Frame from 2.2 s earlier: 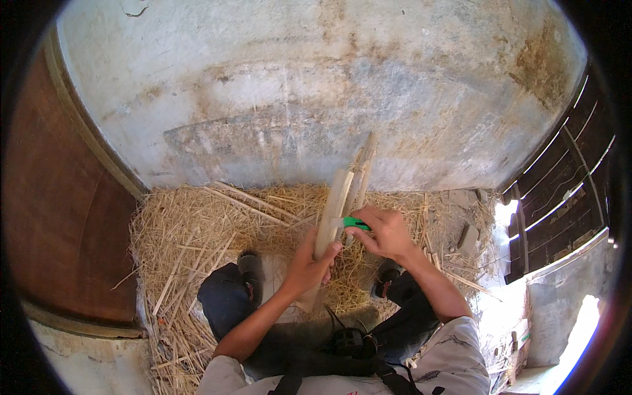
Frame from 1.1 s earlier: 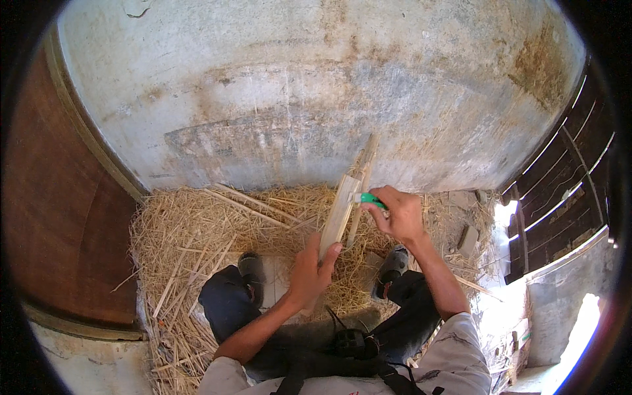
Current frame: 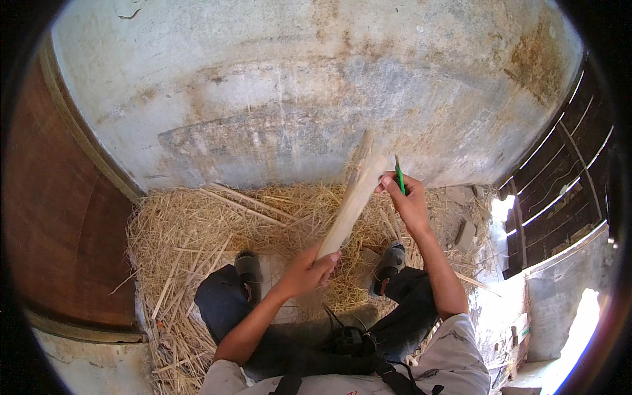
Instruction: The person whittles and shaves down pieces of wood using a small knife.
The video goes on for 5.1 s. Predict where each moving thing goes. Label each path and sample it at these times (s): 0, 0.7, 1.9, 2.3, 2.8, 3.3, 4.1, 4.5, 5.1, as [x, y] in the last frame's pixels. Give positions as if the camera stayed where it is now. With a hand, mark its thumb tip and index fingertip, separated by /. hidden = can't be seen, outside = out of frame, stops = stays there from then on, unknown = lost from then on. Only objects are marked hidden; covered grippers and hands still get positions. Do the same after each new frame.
flat pale bamboo strip: [339, 232] [328, 208] [338, 212] [323, 205] [317, 203] [320, 202] [325, 204] [334, 212] [326, 218]
green utility knife: [400, 179] [346, 238] [393, 195] [347, 244] [341, 246] [340, 247] [351, 232] [367, 215] [356, 226]
left hand: [336, 258]/[337, 251] [331, 249]/[328, 232] [335, 254]/[338, 240] [341, 263]/[329, 225] [338, 263]/[325, 219] [336, 267]/[329, 217] [328, 273]/[336, 223] [337, 268]/[341, 231] [328, 244]/[333, 239]
right hand: [382, 179]/[384, 187] [340, 246]/[344, 233] [383, 196]/[385, 188] [340, 251]/[343, 237] [336, 254]/[337, 241] [335, 255]/[338, 244] [347, 234]/[350, 223] [358, 220]/[363, 209] [347, 234]/[354, 221]

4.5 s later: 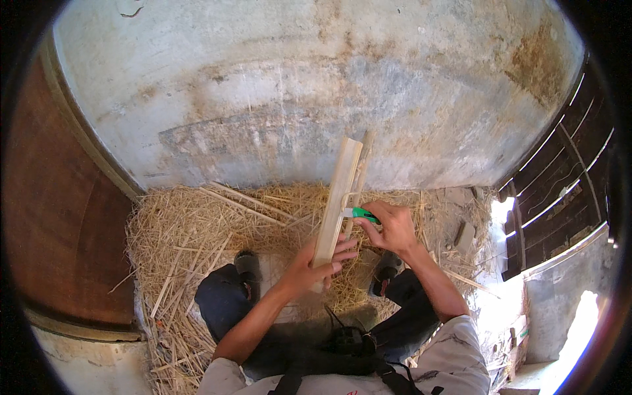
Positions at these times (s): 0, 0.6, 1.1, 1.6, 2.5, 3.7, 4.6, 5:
flat pale bamboo strip: [334, 212] [325, 219] [327, 224] [328, 230] [321, 230] [321, 239] [329, 249] [319, 245]
green utility knife: [366, 215] [356, 226] [357, 221] [403, 187] [347, 233] [366, 218] [389, 187] [389, 194]
left hand: [337, 268]/[341, 232] [327, 245]/[332, 239] [329, 247]/[333, 243] [331, 249]/[334, 234] [327, 245]/[330, 237] [328, 242]/[329, 235] [339, 257]/[336, 252] [327, 244]/[330, 240]
right hand: [358, 220]/[362, 209] [346, 234]/[354, 221] [350, 228]/[357, 216] [395, 187]/[398, 183] [340, 240]/[347, 226] [356, 224]/[360, 212] [384, 184]/[388, 179] [382, 194]/[384, 190]

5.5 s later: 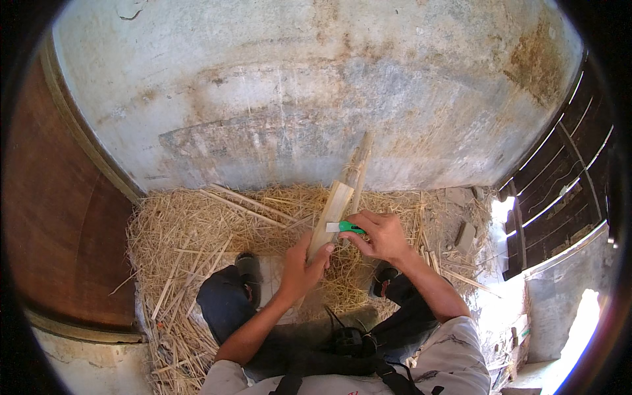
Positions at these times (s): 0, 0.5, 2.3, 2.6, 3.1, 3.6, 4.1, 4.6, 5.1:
flat pale bamboo strip: [320, 244] [321, 244] [339, 207] [337, 201] [338, 202] [344, 226] [343, 230] [321, 247] [311, 241]
green utility knife: [353, 228] [367, 207] [389, 185] [350, 233] [357, 221] [411, 171] [397, 190] [363, 208] [366, 225]
left hand: [330, 246]/[328, 236] [328, 248]/[324, 241] [337, 254]/[329, 234] [343, 246]/[327, 226] [333, 241]/[320, 227] [339, 261]/[324, 250] [337, 258]/[322, 243] [333, 238]/[335, 235] [321, 232]/[325, 229]
right hand: [346, 234]/[351, 222] [355, 212]/[363, 201] [382, 186]/[381, 182] [344, 239]/[348, 226] [349, 227]/[355, 216] [402, 172]/[406, 167] [379, 187]/[377, 194] [359, 204]/[351, 213] [361, 208]/[356, 225]

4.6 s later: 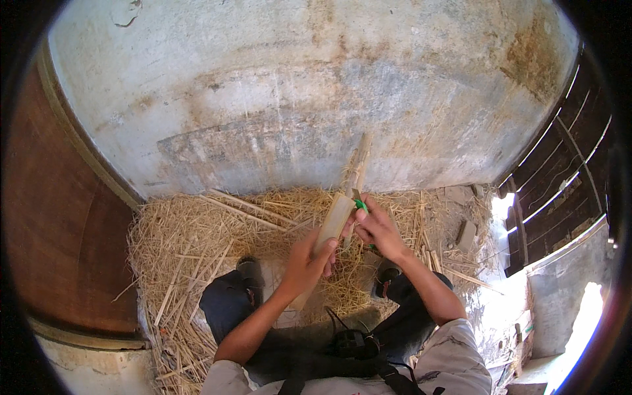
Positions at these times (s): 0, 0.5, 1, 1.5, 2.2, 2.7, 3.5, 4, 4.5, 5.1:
flat pale bamboo strip: [322, 250] [312, 245] [314, 245] [314, 245] [313, 249] [314, 250] [316, 251] [322, 263] [317, 260] [317, 260]
green utility knife: [363, 210] [367, 227] [354, 228] [346, 234] [345, 240] [344, 244] [351, 232] [408, 187] [358, 230] [356, 228]
left hand: [334, 241]/[336, 238] [322, 235]/[326, 233] [327, 241]/[326, 228] [333, 244]/[325, 229] [334, 248]/[328, 228] [333, 249]/[329, 227] [336, 247]/[333, 237] [343, 257]/[337, 246] [334, 248]/[331, 237] [333, 247]/[326, 241]
right hand: [360, 207]/[352, 215] [361, 210]/[357, 227] [347, 234]/[351, 222] [340, 240]/[345, 229] [340, 248]/[339, 233] [339, 251]/[338, 236] [349, 234]/[353, 222] [399, 187]/[404, 184] [349, 238]/[355, 225] [346, 235]/[356, 224]

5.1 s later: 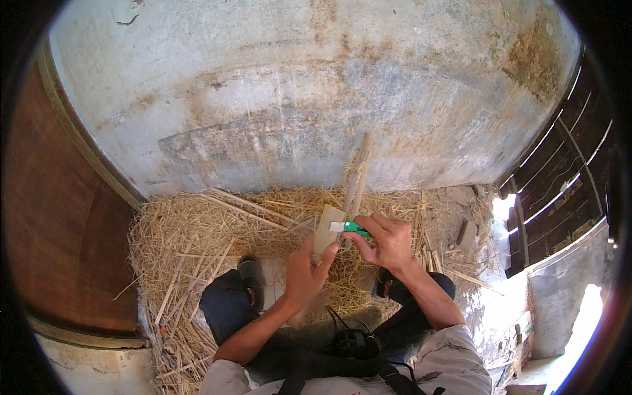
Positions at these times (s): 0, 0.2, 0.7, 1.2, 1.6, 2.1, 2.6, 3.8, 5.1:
flat pale bamboo strip: [319, 260] [318, 259] [318, 260] [325, 267] [323, 263] [328, 263] [337, 259] [323, 253] [315, 248]
green utility knife: [357, 228] [358, 228] [355, 224] [424, 182] [370, 216] [376, 208] [383, 205] [362, 232] [355, 227]
left hand: [335, 247]/[328, 240] [335, 247]/[326, 244] [336, 245]/[328, 246] [344, 263]/[335, 253] [334, 247]/[339, 245] [319, 238]/[315, 219] [348, 239]/[353, 240] [347, 234]/[344, 222] [349, 231]/[327, 207]
right hand: [348, 235]/[357, 223] [350, 234]/[358, 223] [347, 231]/[357, 219] [411, 177]/[413, 175] [350, 225]/[347, 216] [356, 215]/[355, 216] [364, 210]/[358, 207] [352, 240]/[360, 221] [355, 234]/[351, 217]

